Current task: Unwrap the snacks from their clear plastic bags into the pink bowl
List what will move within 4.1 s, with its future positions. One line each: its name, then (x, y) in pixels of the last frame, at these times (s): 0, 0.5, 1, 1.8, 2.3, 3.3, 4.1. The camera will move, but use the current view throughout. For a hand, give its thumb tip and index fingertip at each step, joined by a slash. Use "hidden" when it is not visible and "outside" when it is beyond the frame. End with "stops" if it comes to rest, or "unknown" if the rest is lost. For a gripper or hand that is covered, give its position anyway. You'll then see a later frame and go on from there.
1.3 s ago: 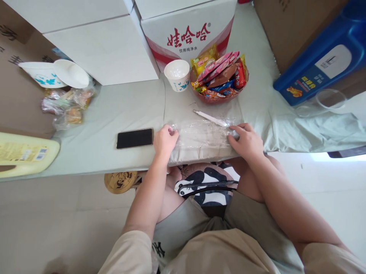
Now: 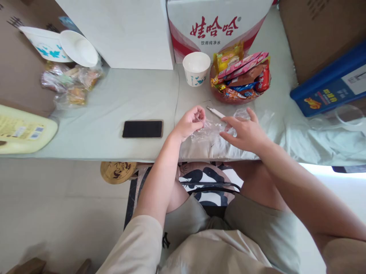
clear plastic bag: (217, 131) (210, 152) (237, 123) (216, 122) (223, 120) (216, 122) (219, 125)
left hand: (204, 126)/(202, 118) (203, 139)/(202, 126) (203, 105)/(212, 109) (205, 121)/(206, 118) (213, 120)/(213, 118) (214, 121)/(200, 102) (213, 121)/(204, 121)
right hand: (220, 134)/(217, 121) (222, 165)/(210, 158) (212, 132)/(216, 137) (226, 120)/(228, 119) (230, 119)/(227, 114) unknown

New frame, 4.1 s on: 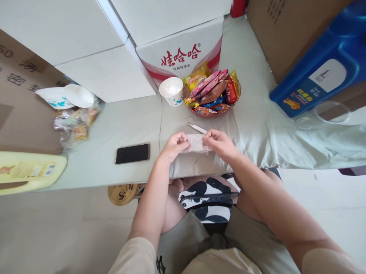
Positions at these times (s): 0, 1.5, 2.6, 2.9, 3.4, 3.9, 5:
clear plastic bag: (75, 135) (75, 135) (90, 128) (95, 126) (186, 138) (183, 129) (189, 138)
small yellow snack packet: (79, 132) (79, 132) (91, 128) (95, 127) (192, 141) (184, 134) (190, 135)
left hand: (189, 141)/(183, 140) (181, 96)/(184, 96) unknown
right hand: (203, 135)/(205, 136) (191, 135)/(188, 139) (188, 151)/(191, 153) (186, 151)/(188, 153) (189, 148)/(185, 137) (186, 142)/(186, 144) (192, 142)/(193, 127)

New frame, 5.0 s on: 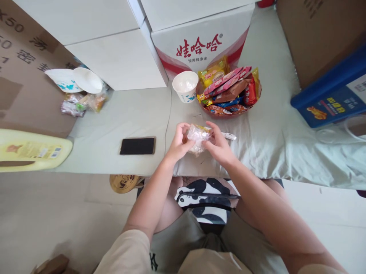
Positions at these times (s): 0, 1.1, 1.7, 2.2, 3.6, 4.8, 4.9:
clear plastic bag: (198, 138) (179, 128) (178, 133) (189, 144) (164, 144) (162, 119) (163, 120)
small yellow snack packet: (199, 134) (179, 126) (185, 134) (195, 146) (210, 138) (233, 65) (227, 68)
white utility knife: (226, 135) (208, 130) (211, 130) (219, 133) stops
left hand: (198, 142)/(191, 128) (188, 133)/(177, 120) (177, 127)/(173, 125) (184, 132)/(182, 131) (138, 128)/(148, 143) (170, 121)/(166, 125) (170, 119)/(166, 124)
right hand: (201, 142)/(203, 126) (212, 136)/(208, 137) (216, 133)/(213, 129) (209, 145)/(203, 140) (210, 143)/(207, 134) (234, 74)/(235, 67) (228, 75)/(233, 72)

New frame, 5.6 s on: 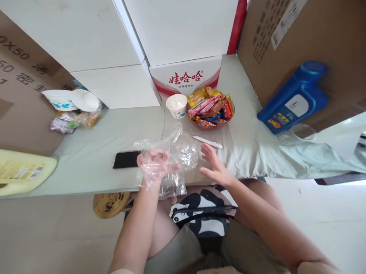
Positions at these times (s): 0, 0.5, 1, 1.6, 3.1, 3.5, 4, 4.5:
clear plastic bag: (170, 160) (187, 160) (187, 163) (192, 162) (193, 160) (195, 167) (204, 178) (204, 160)
left hand: (144, 146)/(156, 159) (160, 147)/(159, 154) (167, 163)/(160, 155) (175, 182)/(177, 177) (168, 155)/(169, 157) (180, 156)/(181, 147) (191, 156)/(190, 146) (196, 155)/(194, 151)
right hand: (197, 172)/(199, 146) (216, 147)/(215, 145) (214, 179)/(206, 160) (215, 163)/(214, 164) (220, 161)/(217, 149) (217, 183)/(206, 166) (205, 168)/(204, 165) (206, 158)/(207, 155)

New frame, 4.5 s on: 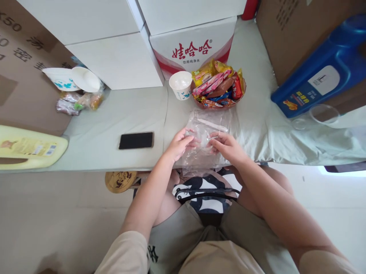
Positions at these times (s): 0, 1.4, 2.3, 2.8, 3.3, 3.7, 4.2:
clear plastic bag: (206, 142) (204, 135) (196, 127) (203, 144) (205, 145) (202, 130) (203, 132)
left hand: (197, 136)/(196, 133) (193, 130)/(191, 131) (179, 124)/(173, 119) (188, 125)/(189, 123) (198, 128)/(199, 130) (202, 133)/(197, 120) (197, 124)/(196, 129)
right hand: (208, 139)/(209, 136) (210, 132)/(212, 136) (211, 132)/(213, 123) (203, 144)/(210, 147) (208, 130)/(207, 133) (203, 132)/(204, 128) (210, 130)/(206, 134)

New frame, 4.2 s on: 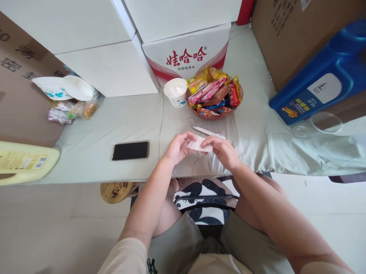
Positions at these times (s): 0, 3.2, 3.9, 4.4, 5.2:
small yellow snack packet: (217, 74) (217, 74) (217, 74) (217, 74) (249, 70)
pink bowl of snacks: (214, 96) (214, 96) (214, 96) (214, 96) (243, 93)
left hand: (193, 136)/(193, 140) (178, 88)/(179, 76) (175, 101)/(175, 99) unknown
right hand: (208, 143)/(203, 146) (193, 146)/(187, 147) (193, 146)/(187, 148) (214, 124)/(208, 122) (245, 119)/(245, 112)

